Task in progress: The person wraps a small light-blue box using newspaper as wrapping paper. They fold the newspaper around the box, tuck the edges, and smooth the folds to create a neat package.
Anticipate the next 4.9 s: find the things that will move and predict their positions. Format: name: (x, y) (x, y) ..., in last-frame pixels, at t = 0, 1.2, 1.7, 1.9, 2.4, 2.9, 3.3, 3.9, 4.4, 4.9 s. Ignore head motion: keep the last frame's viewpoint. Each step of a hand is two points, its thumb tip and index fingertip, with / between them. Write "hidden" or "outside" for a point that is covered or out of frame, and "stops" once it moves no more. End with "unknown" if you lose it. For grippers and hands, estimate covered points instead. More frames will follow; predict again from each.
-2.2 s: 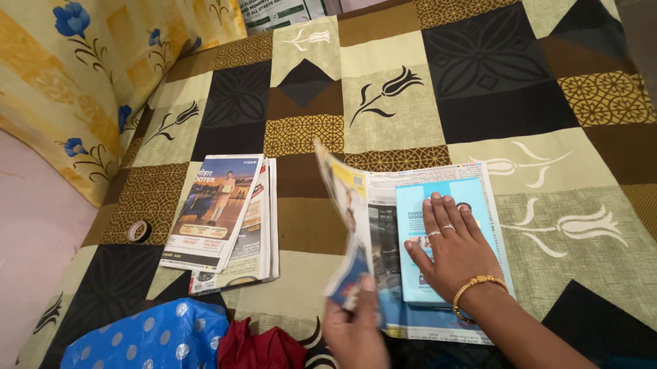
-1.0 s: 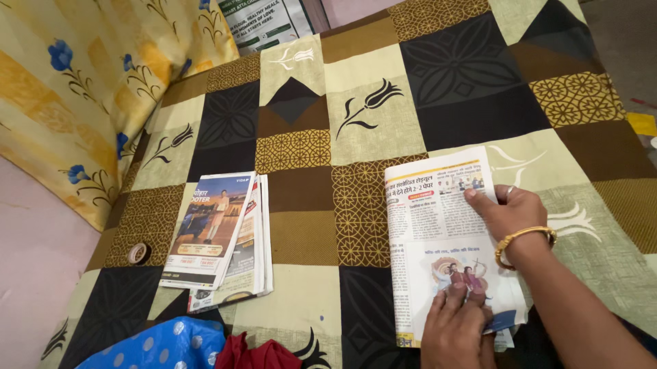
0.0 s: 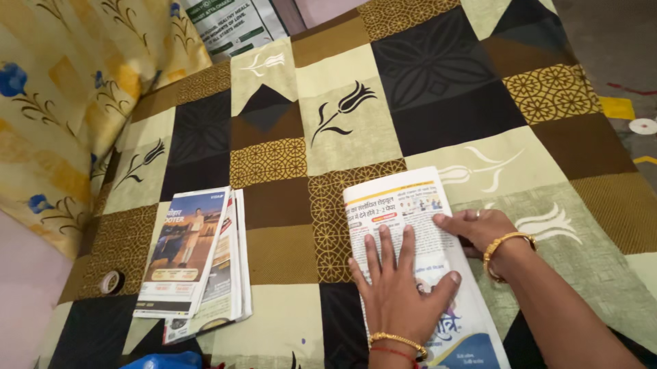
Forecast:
light-blue box: hidden (404, 258) (362, 273) (382, 265) (387, 268) (385, 268) (387, 266) (392, 262) (389, 260) (385, 252)
newspaper sheet with yellow stripe: (416, 272) (377, 260) (354, 269) (366, 271) (370, 270) (370, 273) (373, 274) (377, 276) (372, 267) (372, 267)
left hand: (455, 281)/(402, 231) (378, 275)/(349, 235) (344, 274)/(324, 248) (348, 266)/(334, 243) (362, 263)/(335, 234) (360, 264)/(330, 231) (362, 261)/(334, 232) stops
right hand: (438, 219)/(450, 225) (367, 266)/(406, 255) (351, 265)/(366, 252) (375, 257)/(385, 247) (388, 242)/(397, 245) (392, 247)/(388, 249) (384, 263)/(377, 224) (402, 308)/(399, 253) (406, 273)/(394, 244) (388, 253)/(379, 216)

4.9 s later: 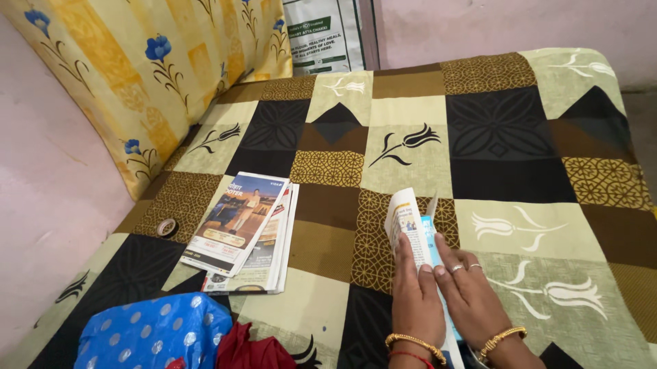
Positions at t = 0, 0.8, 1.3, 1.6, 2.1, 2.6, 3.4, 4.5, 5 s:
light-blue box: (436, 269) (435, 267) (428, 263) (423, 261) (425, 263) (426, 265) (434, 277) (448, 279) (448, 279)
newspaper sheet with yellow stripe: (423, 277) (425, 279) (419, 278) (418, 273) (415, 270) (416, 275) (422, 284) (432, 284) (434, 286)
left hand: (423, 264)/(401, 235) (424, 260)/(407, 232) (430, 253)/(396, 225) (440, 233)/(380, 199) (417, 206)/(375, 194) (393, 224)/(393, 214) (418, 259)/(409, 229) (427, 256)/(415, 226) (426, 256)/(414, 225)
right hand: (441, 269)/(439, 236) (430, 275)/(434, 238) (424, 283)/(411, 247) (416, 291)/(411, 261) (411, 285)/(412, 275) (416, 285)/(411, 247) (438, 284)/(437, 257) (484, 353)/(473, 296) (464, 298)/(460, 292)

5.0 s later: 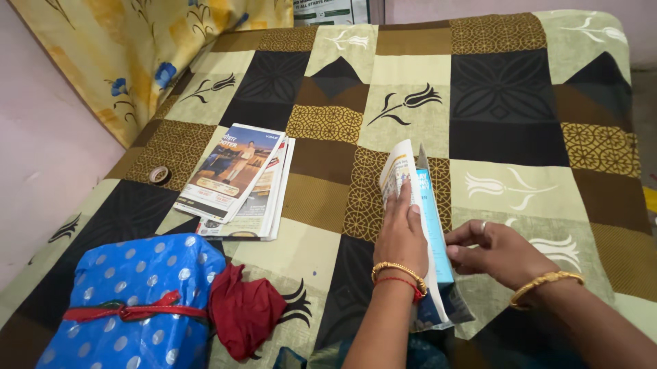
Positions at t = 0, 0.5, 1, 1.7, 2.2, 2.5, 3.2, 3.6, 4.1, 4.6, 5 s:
light-blue box: (433, 230) (426, 229) (424, 227) (419, 228) (418, 228) (423, 228) (421, 229) (434, 224) (445, 221) hidden hidden
left hand: (414, 205)/(405, 177) (409, 207)/(402, 178) (398, 199)/(402, 180) (462, 229)/(456, 223) (453, 227)/(453, 218) (421, 205)/(432, 195) (396, 233)/(388, 215) (412, 232)/(405, 219) (411, 252)/(414, 229) (427, 268)/(433, 236) (426, 249)/(425, 221)
right hand: (446, 247)/(442, 243) (423, 251)/(426, 194) (425, 250)/(410, 215) (423, 255)/(422, 226) (425, 256)/(423, 235) (423, 248)/(411, 225) (419, 236)/(429, 192) (407, 226)/(411, 236) (420, 231)/(428, 243) (441, 244)/(425, 251) (448, 248)/(437, 255)

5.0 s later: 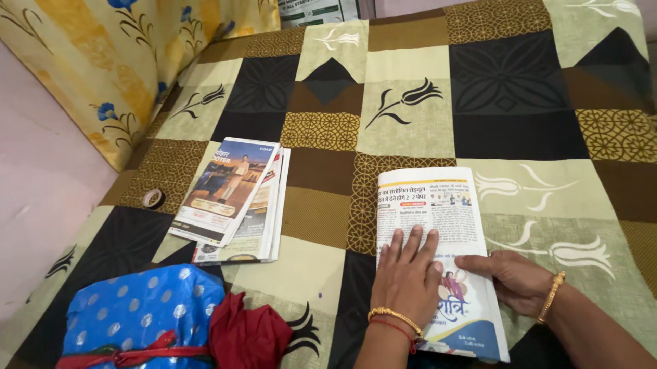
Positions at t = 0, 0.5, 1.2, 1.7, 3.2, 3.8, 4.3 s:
left hand: (437, 265)/(433, 233) (450, 243)/(440, 211) (428, 221)/(420, 193) (419, 241)/(410, 209) (406, 279)/(391, 283) (399, 286)/(394, 283) (402, 289)/(391, 285)
right hand: (461, 261)/(450, 267) (458, 266)/(493, 193) (448, 306)/(454, 219) (446, 307)/(456, 221) (437, 290)/(466, 231) (435, 288)/(463, 230) (442, 285)/(461, 227)

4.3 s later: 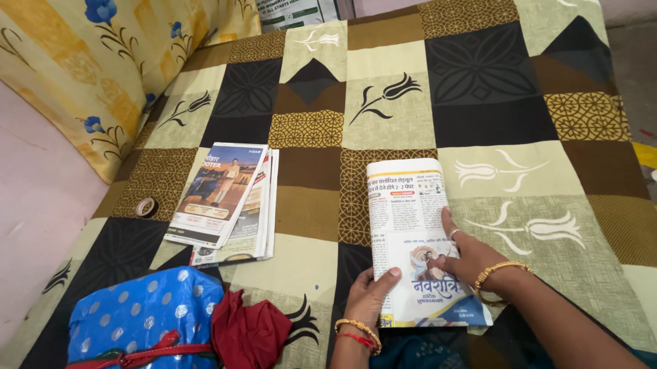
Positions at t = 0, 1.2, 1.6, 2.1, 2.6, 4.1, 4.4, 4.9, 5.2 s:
light-blue box: hidden hidden hidden hidden hidden (526, 204) (509, 211) (465, 193) (442, 184)
newspaper sheet with yellow stripe: (417, 241) (412, 219) (436, 208) (494, 190) (517, 198) (504, 209) (486, 217) (447, 202) (460, 203)
left hand: (397, 270)/(387, 269) (387, 264)/(373, 240) (401, 268)/(384, 234) (448, 251)/(427, 223) (475, 235)/(455, 228) (512, 205)/(478, 181) (461, 184)/(431, 164) (396, 200)/(389, 186) (428, 225)/(398, 184)
right hand: (435, 263)/(449, 208) (443, 218)/(429, 228) (471, 213)/(447, 218) (529, 195)/(495, 196) (542, 214)/(562, 208) (510, 245)/(546, 218) (507, 246)/(519, 212) (510, 237)/(493, 200) (513, 244)/(498, 204)

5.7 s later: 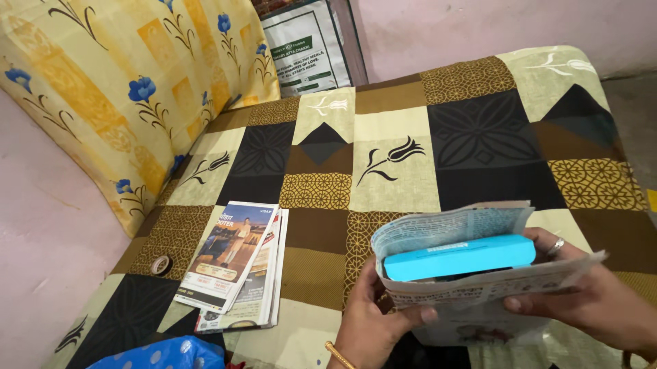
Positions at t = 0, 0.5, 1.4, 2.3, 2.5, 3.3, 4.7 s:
light-blue box: (459, 262) (463, 260) (472, 279) (483, 285) (488, 285) (468, 294) (475, 284)
newspaper sheet with yellow stripe: (474, 285) (481, 282) (493, 293) (487, 283) (482, 299) (461, 301) (401, 322)
left hand: (436, 315)/(399, 249) (441, 312)/(406, 248) (439, 249)/(429, 237) (467, 287)/(455, 223) (475, 285)/(477, 243) (454, 296)/(453, 273) (479, 316)/(484, 242)
right hand: (513, 304)/(511, 247) (514, 304)/(511, 255) (512, 305)/(500, 243) (524, 256)/(505, 258) (524, 259)/(501, 271) (496, 252)/(476, 261) (480, 323)/(471, 261)

